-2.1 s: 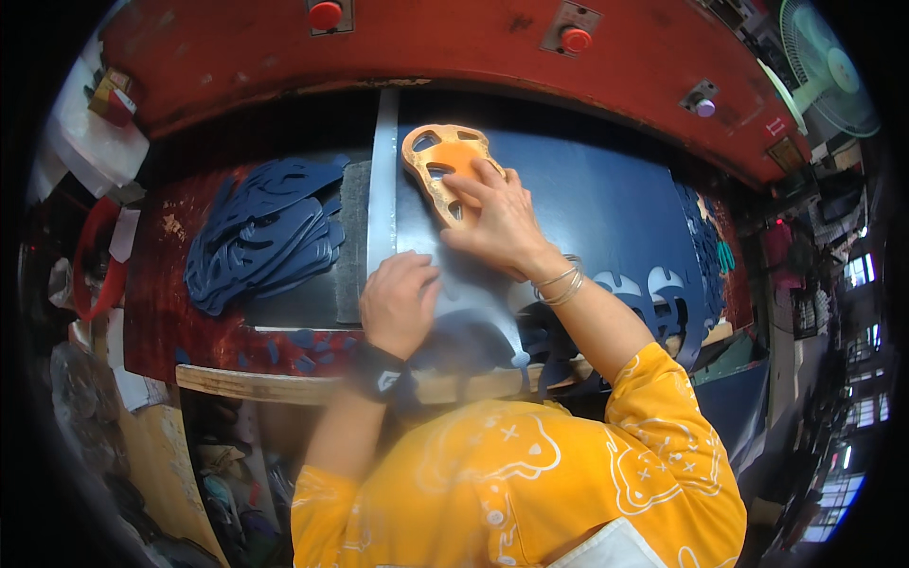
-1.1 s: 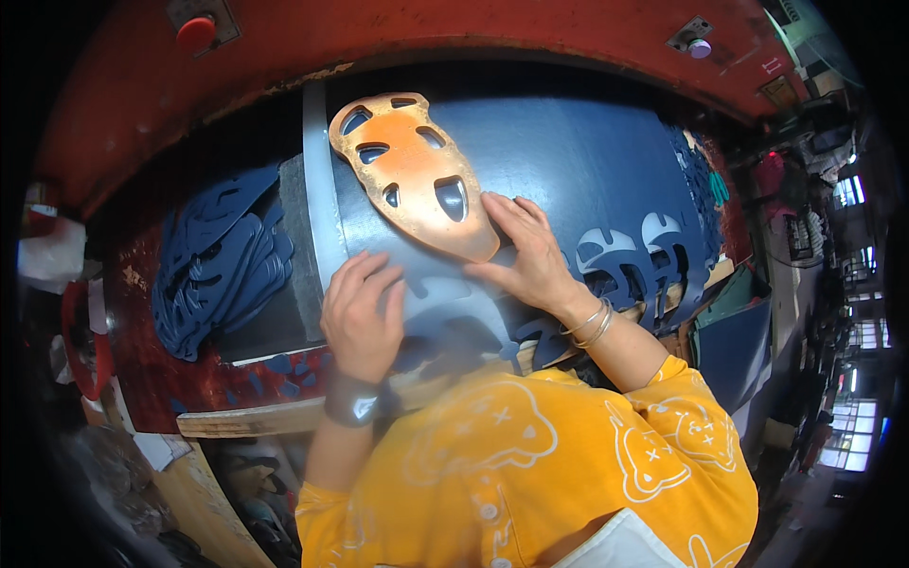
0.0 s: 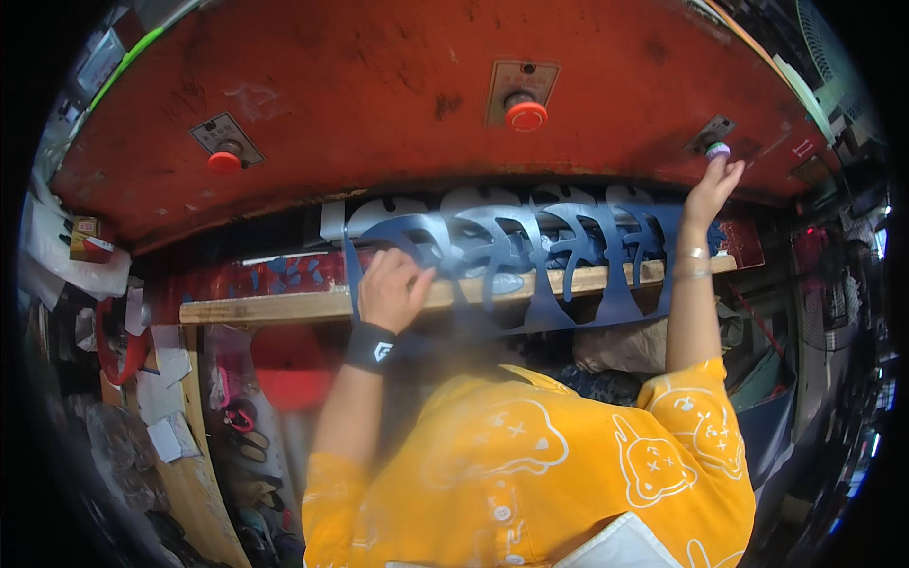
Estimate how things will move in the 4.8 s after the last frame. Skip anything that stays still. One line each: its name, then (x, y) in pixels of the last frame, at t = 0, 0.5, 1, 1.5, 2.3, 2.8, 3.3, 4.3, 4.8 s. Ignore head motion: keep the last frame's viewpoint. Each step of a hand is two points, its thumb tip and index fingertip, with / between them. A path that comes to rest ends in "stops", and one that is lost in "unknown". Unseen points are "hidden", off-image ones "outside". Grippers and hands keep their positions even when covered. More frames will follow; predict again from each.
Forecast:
orange cutting die: (410, 133) (410, 133) (410, 133) (407, 121) (470, 123) (475, 164) (475, 164) (475, 164) (468, 187)
large blue sheet with cutouts: (511, 248) (520, 258) (508, 229) (502, 138) (502, 138) (502, 180) (531, 228) (607, 241) (558, 183)
red sliding press table with wooden edge: (462, 277) (469, 280) (457, 277) (424, 239) (424, 239) (471, 247) (508, 264) (560, 291) (502, 311)
left hand: (428, 272)/(416, 277) (428, 271)/(413, 279) (433, 278)/(422, 286) (411, 144)/(373, 138) (431, 198)/(395, 161) (479, 262)/(478, 257) (478, 259)/(466, 264) (465, 291)/(446, 306) (473, 221)/(432, 191)
right hand: (710, 154)/(727, 155) (557, 303)/(560, 268) (574, 274)/(567, 239) (406, 177)/(407, 138) (477, 166)/(469, 139) (625, 89)/(658, 78) (672, 152)/(704, 145) (584, 295)/(591, 282) (463, 247)/(471, 188)

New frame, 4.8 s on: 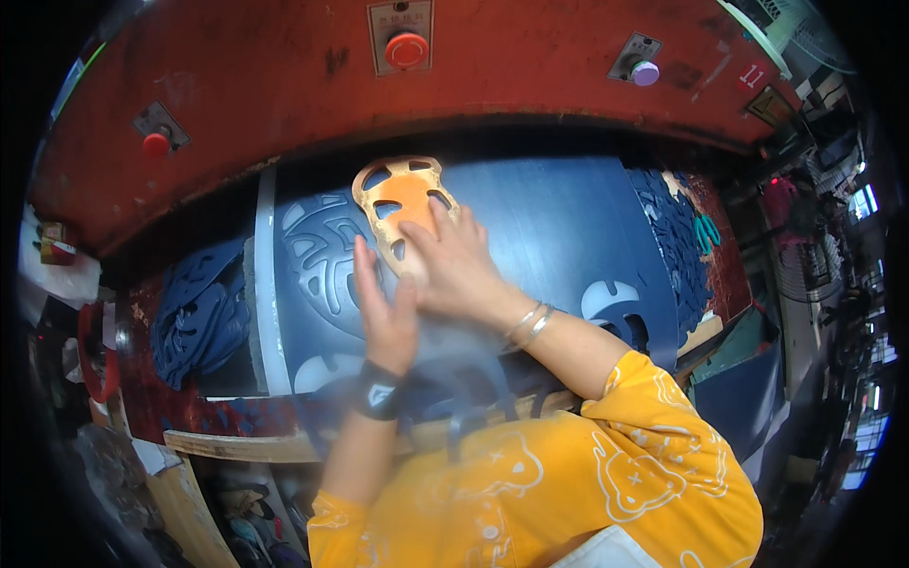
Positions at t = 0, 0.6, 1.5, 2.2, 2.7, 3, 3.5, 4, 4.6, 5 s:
orange cutting die: (408, 210) (499, 184) (508, 225) (508, 225) (508, 225) (508, 225) (472, 175) (551, 178) (556, 210) (556, 210)
large blue sheet with cutouts: (497, 270) (497, 270) (527, 370) (558, 404) (551, 397) (547, 318) (568, 212) (568, 212) (572, 284) (542, 333)
red sliding press table with wooden edge: (454, 369) (454, 369) (499, 384) (512, 383) (512, 385) (504, 375) (519, 330) (519, 330) (520, 358) (504, 357)
left hand: (407, 277)/(361, 241) (458, 299)/(416, 245) (486, 397)/(472, 403) (478, 393)/(465, 397) (478, 396)/(464, 401) (470, 376)/(460, 373) (528, 244)/(472, 198) unknown
right hand: (406, 290)/(406, 222) (510, 251)/(507, 187) (700, 144)/(752, 139) (588, 379)/(588, 362) (594, 383)/(588, 366) (599, 276)/(599, 237) (509, 230)/(502, 173) (583, 224)/(573, 180) (647, 297)/(654, 295) (699, 151)/(756, 140)

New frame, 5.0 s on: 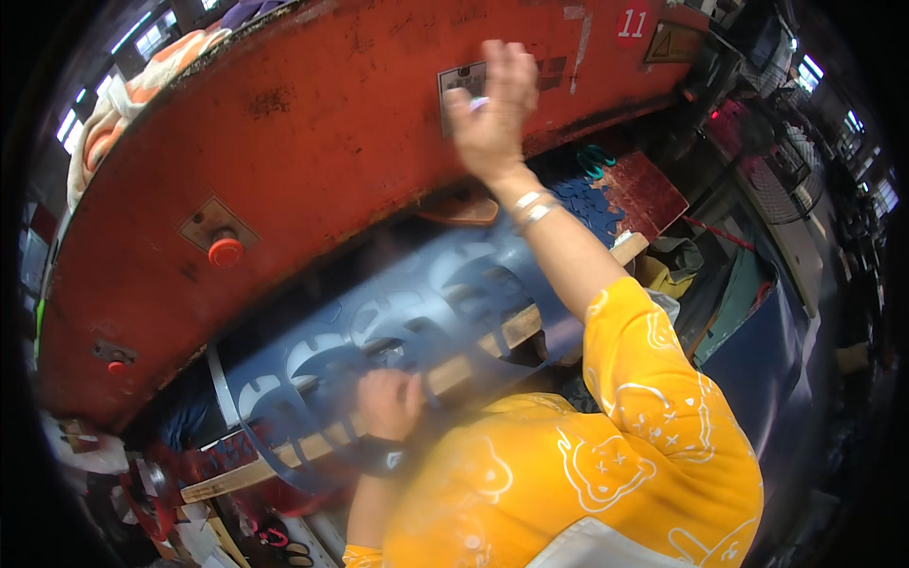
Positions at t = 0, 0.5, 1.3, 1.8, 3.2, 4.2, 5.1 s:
orange cutting die: (462, 210) (462, 210) (462, 210) (469, 274) (605, 273) (626, 295) (626, 295)
large blue sheet with cutouts: (391, 319) (479, 322) (488, 359) (422, 407) (427, 373) (507, 396) (482, 421)
red sliding press table with wooden edge: (426, 362) (447, 328) (449, 351) (456, 432) stops
bunch of dark blue cut shoe pieces: hidden hidden hidden hidden (490, 309) (524, 366) (255, 263)
left hand: (415, 376)/(407, 382) (405, 370)/(396, 381) (453, 428)/(443, 429) (498, 359)/(451, 327) (304, 531)/(283, 528) (592, 420)/(613, 386) (292, 327)/(292, 281)
right hand: (455, 94)/(509, 44) (563, 277)/(566, 270) (587, 312)/(593, 296) (505, 353)/(479, 298) (630, 321)/(623, 277) (621, 390)/(613, 366) (598, 372)/(597, 375)

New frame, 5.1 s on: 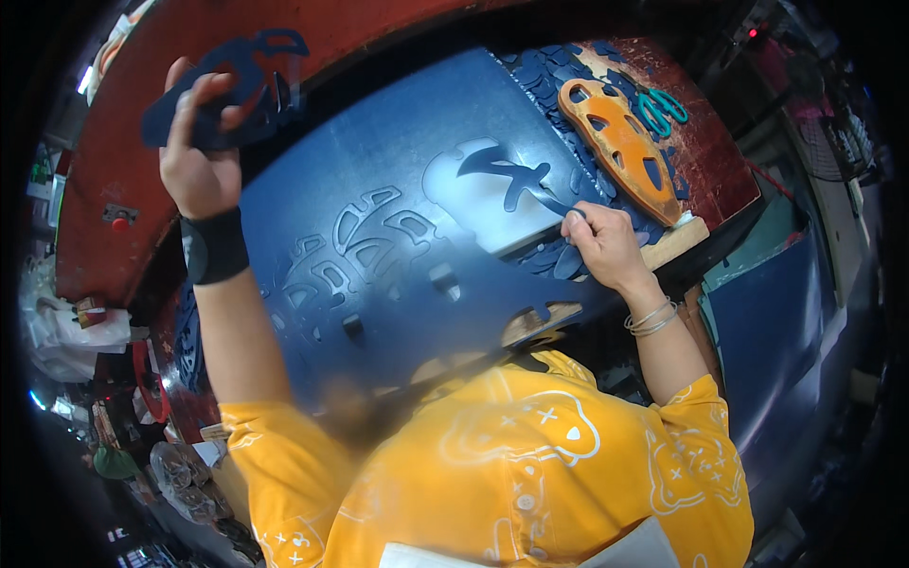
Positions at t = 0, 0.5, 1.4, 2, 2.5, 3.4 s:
large blue sheet with cutouts: (412, 248) (376, 227) (377, 245) (355, 254) (325, 262) (347, 258)
bunch of dark blue cut shoe pieces: (227, 97) (399, 264) (371, 188) (369, 317) (288, 266) (245, 137)
left hand: (208, 107)/(222, 77) (402, 274)/(392, 213) (307, 174)/(346, 149) (365, 364)/(378, 309) (246, 282)/(244, 244) (156, 154)/(161, 132)
right hand: (564, 218)/(568, 228) (510, 244)/(535, 233) (392, 241)/(405, 246) (460, 258)/(466, 251) (296, 325)/(320, 313) (275, 244)/(288, 227)

